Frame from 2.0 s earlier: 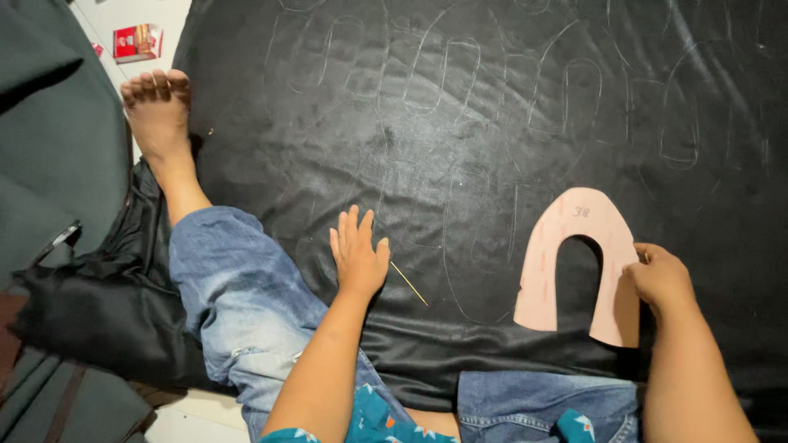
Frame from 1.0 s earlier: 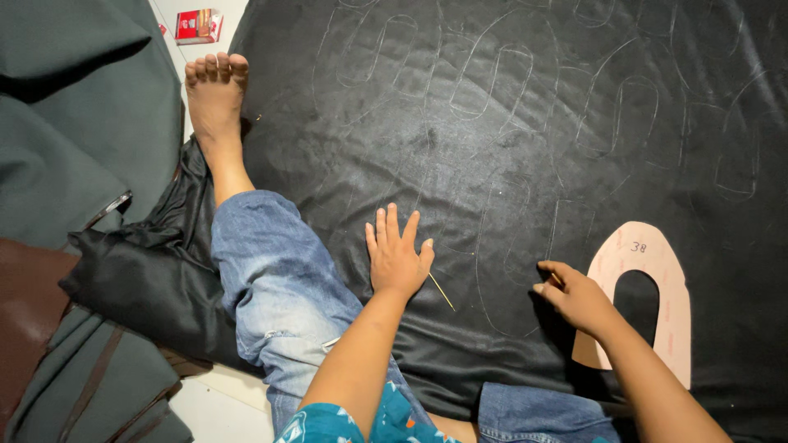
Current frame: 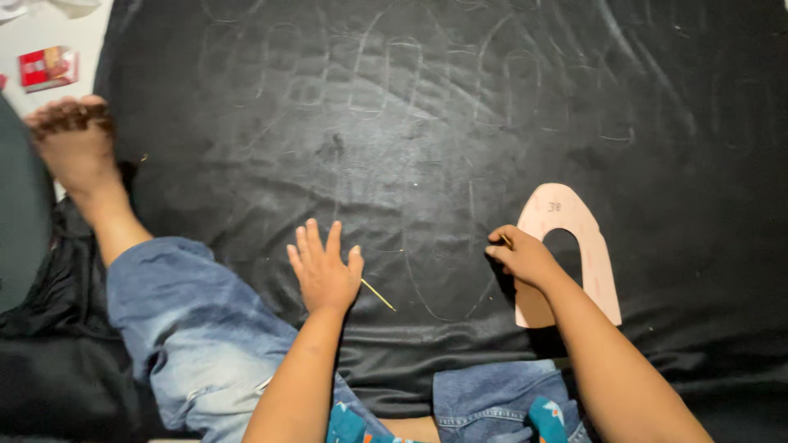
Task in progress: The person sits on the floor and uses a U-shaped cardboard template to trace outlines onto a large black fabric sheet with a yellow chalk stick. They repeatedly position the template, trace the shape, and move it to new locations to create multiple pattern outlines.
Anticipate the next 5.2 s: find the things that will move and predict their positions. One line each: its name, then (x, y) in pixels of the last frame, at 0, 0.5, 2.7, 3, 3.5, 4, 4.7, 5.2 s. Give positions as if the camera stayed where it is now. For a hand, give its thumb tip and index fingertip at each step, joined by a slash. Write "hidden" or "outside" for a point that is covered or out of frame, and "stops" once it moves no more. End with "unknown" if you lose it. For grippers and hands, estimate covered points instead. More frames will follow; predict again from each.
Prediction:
thin yellow marking stick: (506, 241) (511, 249) (496, 326) (492, 324) (494, 327) (496, 322) (519, 230) (482, 145)
left hand: (356, 250)/(333, 222) (370, 257)/(347, 230) (388, 272)/(364, 244) (388, 272)/(365, 244) stops
right hand: (486, 249)/(490, 240) (496, 255)/(500, 246) (489, 335)/(489, 330) (488, 331)/(484, 329) (490, 335)/(487, 332) (490, 330)/(487, 330) (506, 224)/(510, 222) (461, 142)/(465, 140)

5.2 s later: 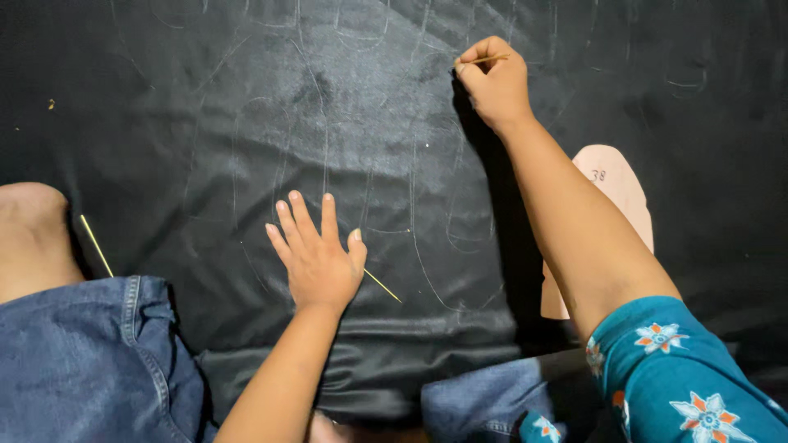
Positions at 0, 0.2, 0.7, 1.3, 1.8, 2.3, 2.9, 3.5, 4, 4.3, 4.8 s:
thin yellow marking stick: (483, 60) (479, 50) (479, 54) (485, 53) (514, 86) (524, 160) (467, 165) (440, 106) (302, 12) (299, 23) (300, 20)
left hand: (357, 235)/(325, 197) (358, 234)/(327, 196) (361, 233)/(330, 196) (360, 232)/(329, 195) (368, 234)/(338, 199) (377, 237)/(345, 194) (352, 217)/(316, 184) (262, 174)/(225, 133) (274, 174)/(240, 139) (278, 175)/(242, 139) (275, 173)/(236, 135)
right hand: (451, 55)/(458, 52) (448, 44)/(455, 44) (455, 49)/(458, 47) (457, 52)/(462, 53) (490, 84)/(491, 80) (499, 166)/(500, 164) (450, 168)/(451, 176) (416, 113)/(419, 115) (284, 26)/(288, 20) (288, 32)/(288, 28) (291, 29)/(285, 24)

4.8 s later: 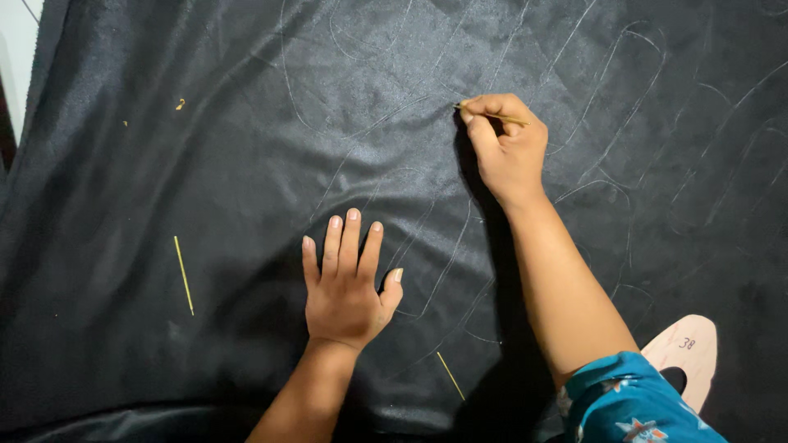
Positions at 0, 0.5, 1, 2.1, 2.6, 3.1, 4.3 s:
thin yellow marking stick: (491, 116) (493, 117) (497, 117) (501, 122) (498, 120) (502, 116) (480, 364)
left hand: (397, 268)/(377, 225) (397, 268)/(377, 226) (398, 267)/(377, 226) (399, 270)/(379, 227) (399, 270)/(379, 229) (397, 273)/(377, 227) (306, 354)/(254, 340)
right hand: (474, 118)/(472, 112) (473, 119)/(473, 114) (475, 118)/(475, 113) (477, 122)/(478, 118) (477, 122)/(475, 117) (478, 118)/(479, 115) (464, 373)/(468, 371)

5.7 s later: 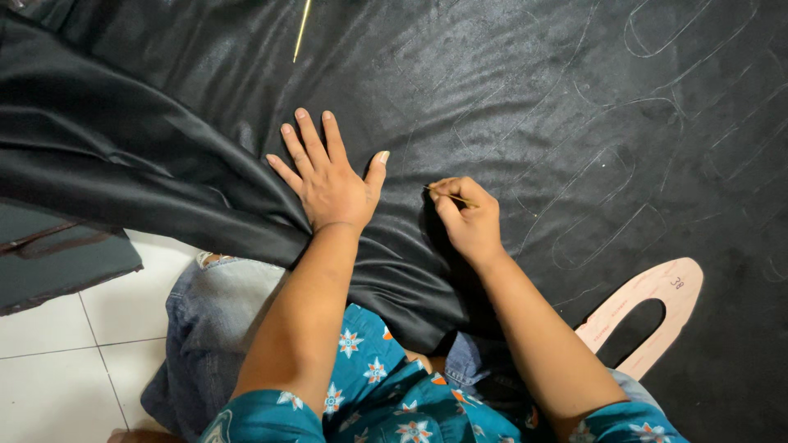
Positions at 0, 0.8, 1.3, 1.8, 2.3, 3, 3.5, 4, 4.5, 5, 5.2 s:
pink U-shaped cardboard template marked 38: (666, 290) (666, 290) (666, 290) (666, 290) (666, 290) (666, 290) (666, 290) (735, 316) (747, 402) (550, 173) (463, 77)
thin yellow marking stick: (453, 197) (454, 198) (558, 254) (556, 230) hidden hidden (639, 371) (655, 394) (673, 421) (592, 309) (553, 255)
left hand: (383, 152)/(323, 112) (383, 152)/(323, 113) (381, 152)/(322, 111) (373, 154)/(318, 115) (366, 151)/(317, 115) (361, 159)/(309, 113) (382, 203)/(338, 149) (388, 221)/(363, 166) (448, 314)/(447, 287) (428, 242)/(443, 223) (370, 194)/(380, 163)
right hand: (440, 198)/(440, 195) (439, 199)/(439, 197) (559, 240)/(538, 247) (558, 210)/(537, 220) (534, 220)/(519, 210) (624, 249)/(629, 229) (599, 361)/(649, 369) (656, 375)/(645, 381) (687, 394)/(681, 392) (536, 306)/(526, 295) (539, 271)/(526, 259)

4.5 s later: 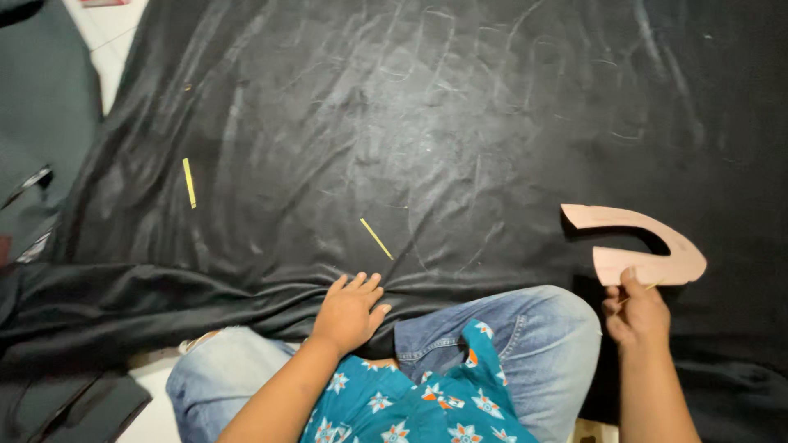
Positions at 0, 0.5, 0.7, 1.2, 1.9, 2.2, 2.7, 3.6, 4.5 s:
pink U-shaped cardboard template marked 38: (667, 239) (389, 170) (305, 151) (185, 145) stops
pink U-shaped cardboard template marked 37: hidden hidden hidden hidden hidden outside outside (472, 117) (456, 179)
thin yellow marking stick: (637, 293) (485, 240) (425, 219) (440, 108) outside outside outside (431, 205) (497, 310)
left hand: (386, 308)/(380, 290) (324, 259)/(337, 243) (269, 249)/(268, 227) (202, 176)/(171, 167) (320, 69)/(283, 82) (320, 68)/(283, 80) (330, 76)/(288, 80) (394, 171)/(387, 165) (392, 242)/(398, 228)
right hand: (628, 264)/(625, 265) (423, 258)/(420, 256) (418, 235)/(415, 234) (417, 231)/(419, 226) (442, 100)/(442, 98) outside outside (439, 219)/(442, 206) (482, 319)/(498, 284)

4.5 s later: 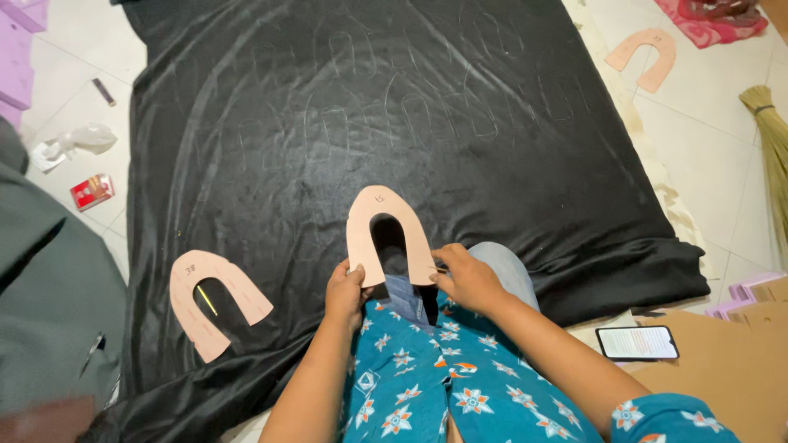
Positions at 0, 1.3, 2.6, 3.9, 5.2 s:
pink U-shaped cardboard template marked 38: (198, 273) (198, 273) (205, 273) (223, 311) hidden
pink U-shaped cardboard template marked 37: (380, 206) (394, 221) (397, 229) (392, 225) (384, 163)
thin yellow marking stick: (441, 269) hidden (473, 282) hidden (440, 217)
left hand: (362, 263)/(363, 253) (371, 272)/(378, 269) (214, 296)/(176, 310) (213, 347)/(210, 347) (316, 292)/(300, 291)
right hand: (434, 279)/(435, 255) (445, 284)/(444, 257) (464, 292)/(461, 276) (451, 281)/(456, 254) (427, 226)/(435, 214)

